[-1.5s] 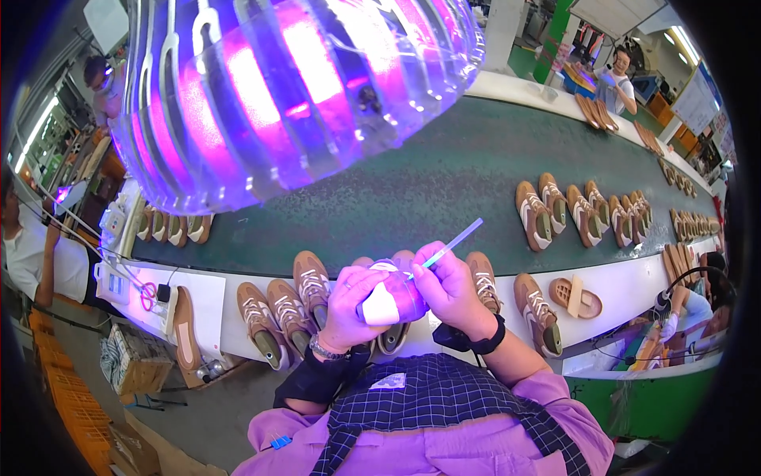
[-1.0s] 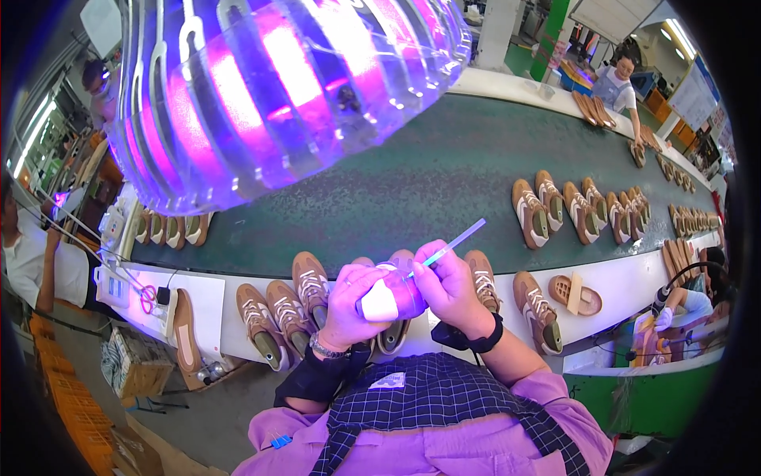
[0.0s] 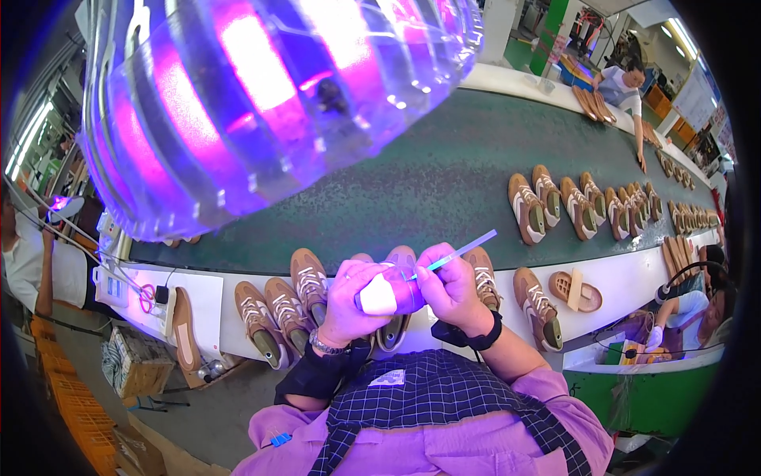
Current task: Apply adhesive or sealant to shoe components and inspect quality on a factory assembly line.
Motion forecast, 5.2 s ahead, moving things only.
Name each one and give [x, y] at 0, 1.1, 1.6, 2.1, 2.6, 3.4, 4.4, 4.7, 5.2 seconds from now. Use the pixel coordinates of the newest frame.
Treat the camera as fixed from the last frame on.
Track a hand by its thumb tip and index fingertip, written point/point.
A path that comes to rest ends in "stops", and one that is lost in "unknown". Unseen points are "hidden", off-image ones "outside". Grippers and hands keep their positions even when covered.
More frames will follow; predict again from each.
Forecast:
thin applicator stick: [454, 253] [456, 263] [456, 266] [455, 268] [455, 273] [455, 286] [458, 264] [480, 254] hidden
brown sneaker with white stripes: [389, 292] [384, 289] [383, 289] [382, 288] [380, 287] [378, 284] [382, 286] [387, 291] [452, 285]
left hand: [392, 307]/[388, 267] [392, 305]/[385, 265] [390, 305]/[382, 265] [389, 307]/[381, 266] [389, 305]/[380, 265] [389, 304]/[377, 263] [385, 306]/[390, 267] [386, 307]/[395, 272] [440, 319]/[449, 276]
right hand: [420, 271]/[419, 268] [419, 276]/[418, 273] [417, 279]/[416, 275] [416, 281]/[416, 277] [415, 285]/[416, 282] [415, 289]/[416, 287] [423, 276]/[422, 276] [452, 265]/[447, 263] [465, 271]/[430, 269]

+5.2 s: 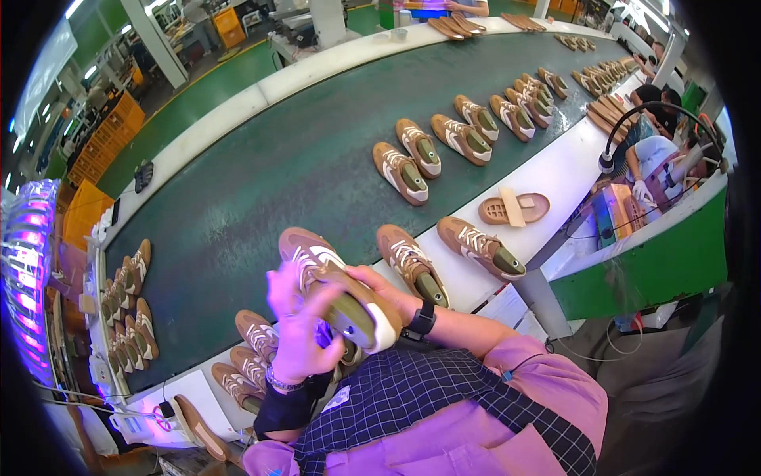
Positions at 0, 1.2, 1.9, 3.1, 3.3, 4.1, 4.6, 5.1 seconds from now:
brown sneaker with white stripes: [337, 289] [280, 315] [266, 318] [269, 316] [268, 315] [264, 319] [285, 299] [293, 285]
brown sneaker with white stripes: [411, 264] [387, 286] [351, 249] [351, 262] [352, 261] [353, 262] [388, 272] [364, 269]
left hand: [337, 325]/[313, 289] [262, 333]/[283, 306] [249, 334]/[253, 316] [258, 323]/[263, 308] [259, 324]/[263, 309] [258, 325]/[261, 310] [261, 307]/[277, 281] [274, 301]/[290, 274]
right hand: [347, 269]/[320, 282] [396, 291]/[403, 279] [363, 248]/[350, 242] [357, 262]/[349, 258] [359, 263]/[350, 257] [354, 266]/[349, 257] [398, 266]/[390, 266] [302, 330]/[313, 268]

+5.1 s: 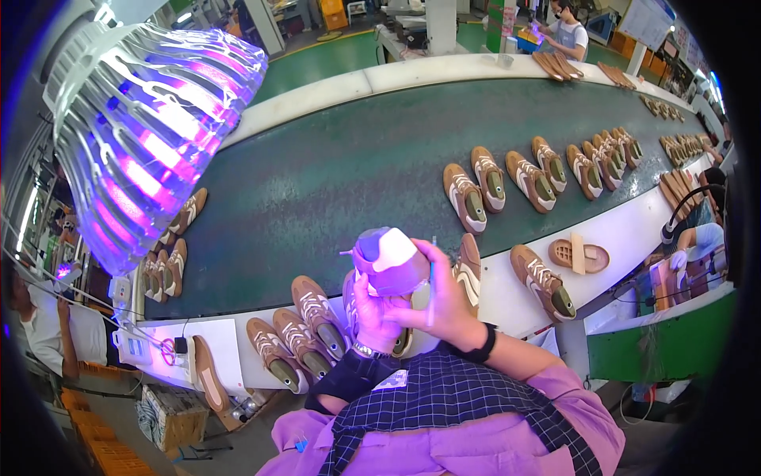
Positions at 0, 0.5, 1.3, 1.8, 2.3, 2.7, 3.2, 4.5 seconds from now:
brown sneaker with white stripes: [388, 262] [372, 280] [342, 311] [332, 310] [338, 308] [336, 308] [339, 305] [366, 298]
left hand: [358, 272]/[379, 253] [339, 340]/[331, 290] [371, 338]/[354, 295] [365, 338]/[349, 287] [368, 338]/[351, 290] [367, 335]/[351, 294] [367, 333]/[352, 291] [373, 311]/[377, 276]
right hand: [391, 304]/[420, 249] [393, 310]/[390, 250] [393, 284]/[386, 272] [382, 283]/[377, 279] [381, 284]/[378, 281] [381, 286]/[378, 282] [383, 288]/[382, 283] [399, 264]/[378, 279]

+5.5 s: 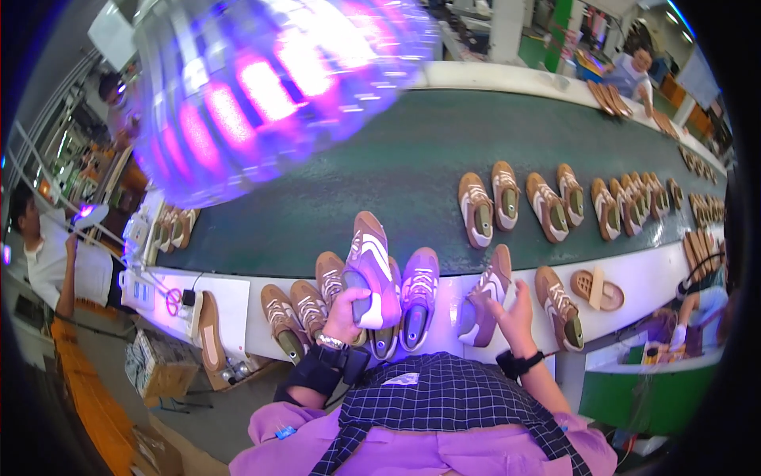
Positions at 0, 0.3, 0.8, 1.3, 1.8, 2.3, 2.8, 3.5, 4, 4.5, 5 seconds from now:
brown sneaker with white stripes: [372, 269] [321, 231] [306, 212] [314, 215] [313, 216] [302, 214] [300, 222] [300, 222] [300, 222] [300, 222] hidden
brown sneaker with white stripes: [485, 295] [488, 295] [492, 277] [346, 175] [331, 148] [331, 148] [331, 148] [331, 148] [331, 148] hidden hidden
brown sneaker with white stripes: [476, 209] [476, 209] [476, 209] [476, 209] [476, 209] [489, 202] [502, 195] [438, 236] [476, 230] [350, 290] [364, 302]
brown sneaker with white stripes: [505, 194] [505, 194] [505, 194] [505, 194] [505, 194] [505, 194] [505, 194] [505, 182] [523, 214] [423, 255] [405, 299]
left hand: [365, 291]/[371, 278] [321, 233]/[309, 218] [317, 232]/[296, 219] [321, 244]/[301, 229] [319, 243]/[299, 229] [326, 230]/[313, 220] [417, 267]/[415, 262] [385, 291]/[407, 281] [387, 291]/[432, 273] [334, 299]/[363, 285] [364, 284]/[383, 276]
right hand: [492, 303]/[519, 281] [476, 320]/[498, 307] [509, 289]/[498, 285] [357, 170]/[348, 173] [377, 188]/[379, 195] [469, 232]/[485, 224] [466, 242]/[459, 239] [494, 206]/[495, 205] [511, 285]/[480, 251] [463, 307]/[440, 262] [447, 281]/[422, 270]

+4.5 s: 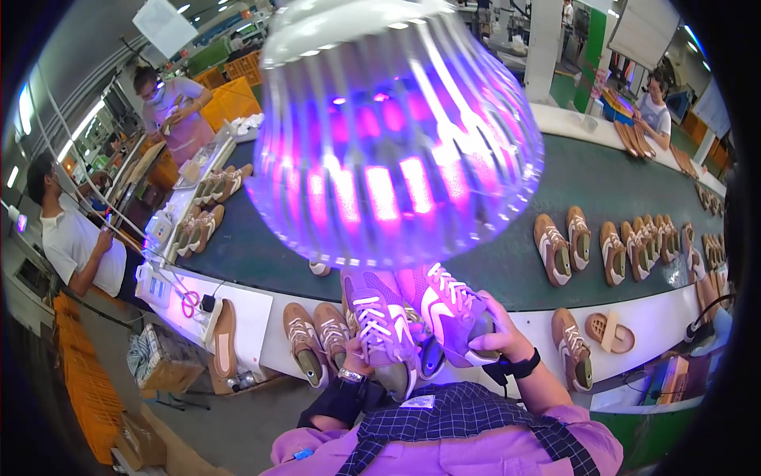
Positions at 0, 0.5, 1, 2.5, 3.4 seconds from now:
brown sneaker with white stripes: [380, 327] [403, 353] [383, 297] [402, 303] [379, 293]
brown sneaker with white stripes: [454, 312] [445, 356] [488, 289] stops
left hand: [355, 325]/[383, 313] [385, 314]/[404, 307] [365, 294]/[374, 284] [375, 299]/[380, 291] [374, 297]/[380, 288]
right hand: [478, 344]/[461, 300] [465, 319]/[442, 305] [506, 281]/[496, 271] [504, 288]/[496, 279] [505, 287]/[496, 278]

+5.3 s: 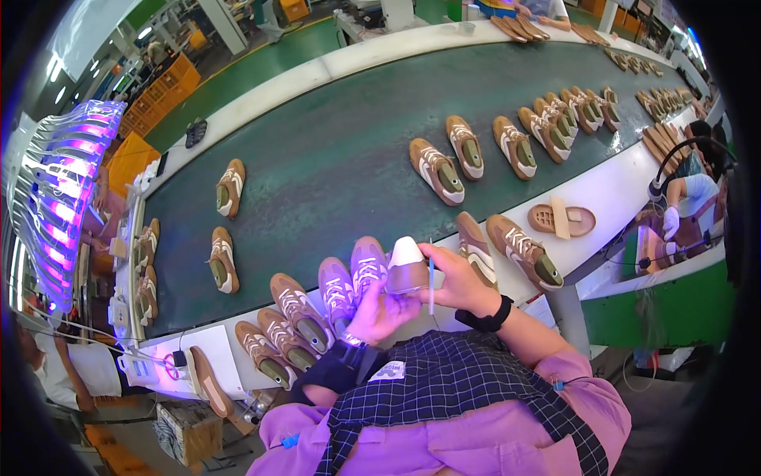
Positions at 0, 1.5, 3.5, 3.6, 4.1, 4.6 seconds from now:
thin applicator stick: [432, 286] hidden [371, 225] [375, 227] [383, 227] [389, 231]
brown sneaker with white stripes: [407, 269] [417, 253] [346, 302] stops
left hand: [385, 276]/[409, 275] [416, 275]/[399, 224] [359, 315]/[332, 273] stops
right hand: [415, 294]/[417, 243] [448, 261]/[427, 227] [348, 261]/[343, 265] [349, 263]/[344, 267] [355, 262]/[349, 266] [358, 265]/[353, 269]

